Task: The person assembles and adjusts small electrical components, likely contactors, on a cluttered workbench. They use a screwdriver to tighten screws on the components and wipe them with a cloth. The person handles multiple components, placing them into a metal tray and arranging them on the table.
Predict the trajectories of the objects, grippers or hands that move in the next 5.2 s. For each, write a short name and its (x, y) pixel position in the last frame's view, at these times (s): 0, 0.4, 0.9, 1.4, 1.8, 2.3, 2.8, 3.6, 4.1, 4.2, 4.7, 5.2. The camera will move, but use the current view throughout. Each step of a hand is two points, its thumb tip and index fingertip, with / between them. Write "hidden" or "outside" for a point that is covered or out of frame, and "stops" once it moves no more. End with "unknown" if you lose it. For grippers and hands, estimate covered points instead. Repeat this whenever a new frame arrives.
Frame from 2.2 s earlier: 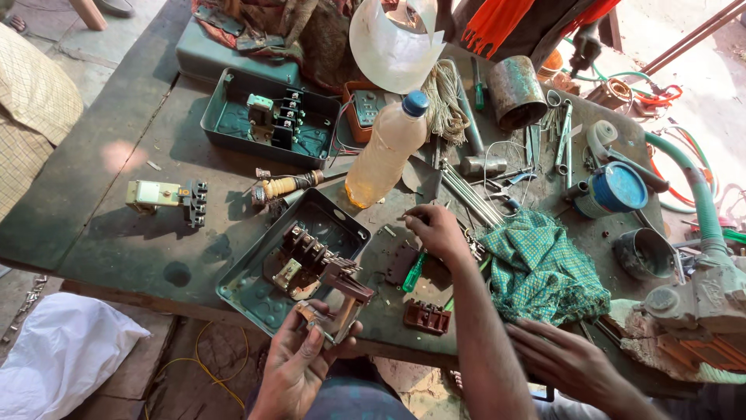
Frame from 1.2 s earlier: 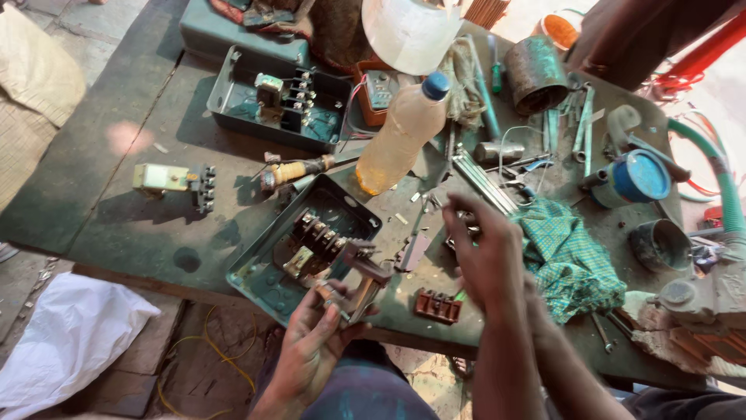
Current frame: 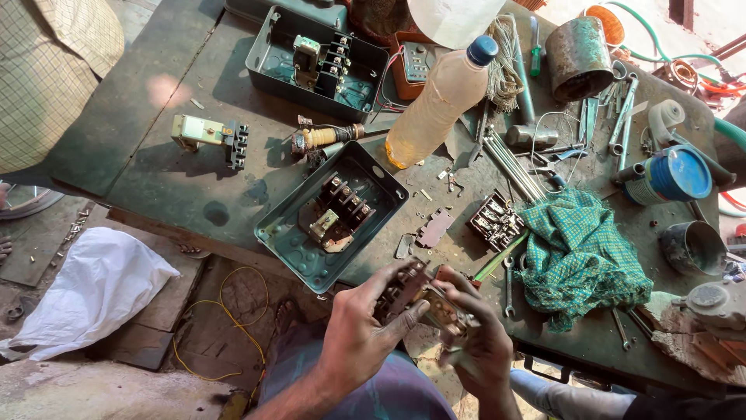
brown contactor with metal frame: (420, 301) (423, 307) (425, 309) (427, 311) (425, 316) (424, 321) (422, 324) (437, 335) (459, 324) (455, 332) (480, 302) (533, 283)
left hand: (427, 309)/(412, 266) (428, 315)/(414, 269) (430, 317)/(417, 270) (432, 324)/(422, 276) (435, 332)/(424, 279) (430, 331)/(415, 277) (428, 328)/(421, 288) (442, 339)/(434, 295) (459, 348)/(451, 291) (463, 339)/(466, 296) (473, 311)/(491, 278) (530, 286)/(541, 261)
right hand: (437, 340)/(453, 297) (429, 332)/(460, 301) (428, 330)/(463, 302) (435, 337)/(477, 310) (434, 341)/(476, 313) (427, 342)/(467, 314) (427, 347)/(461, 320) (439, 355)/(474, 323) (449, 346)/(488, 321) (440, 347)/(478, 322) (613, 305)/(619, 313) (619, 293)/(611, 288)

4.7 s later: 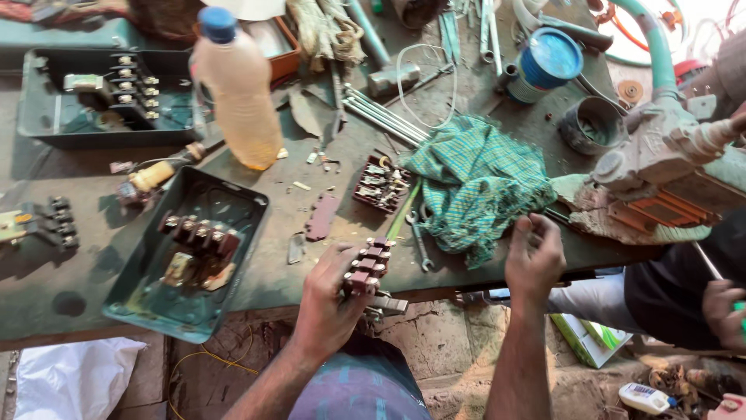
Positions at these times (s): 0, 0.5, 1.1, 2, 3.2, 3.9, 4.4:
brown contactor with metal frame: (371, 275) (428, 229) (460, 190) (399, 221) (397, 307) (401, 251) (451, 225)
green checkered cloth: (479, 184) (486, 177) (520, 164) (492, 174) (492, 174) (488, 170) (510, 167)
left hand: (369, 285)/(370, 247) (428, 233)/(429, 205) (468, 198)/(465, 179) (388, 256)/(376, 198) (369, 308)/(382, 264) (393, 273)/(378, 249) (443, 238)/(430, 218)
right hand: (517, 216)/(530, 219) (521, 201)/(515, 198) (484, 250)/(493, 196) (512, 187)/(524, 173) (393, 334)/(391, 295) (478, 203)/(494, 211) (496, 216)/(506, 209)

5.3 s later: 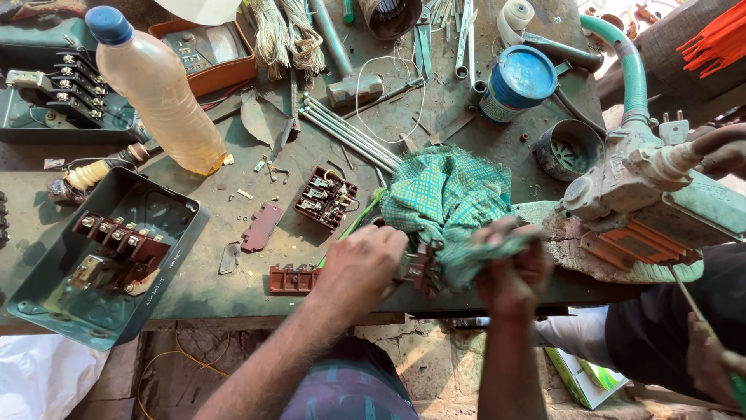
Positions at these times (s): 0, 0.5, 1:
brown contactor with metal frame: (420, 267) (396, 259) (421, 246)
left hand: (391, 269)/(389, 252) (374, 271)/(367, 244) (421, 260)/(417, 236)
right hand: (491, 250)/(504, 236) (459, 250)/(461, 228) (459, 250)/(461, 237)

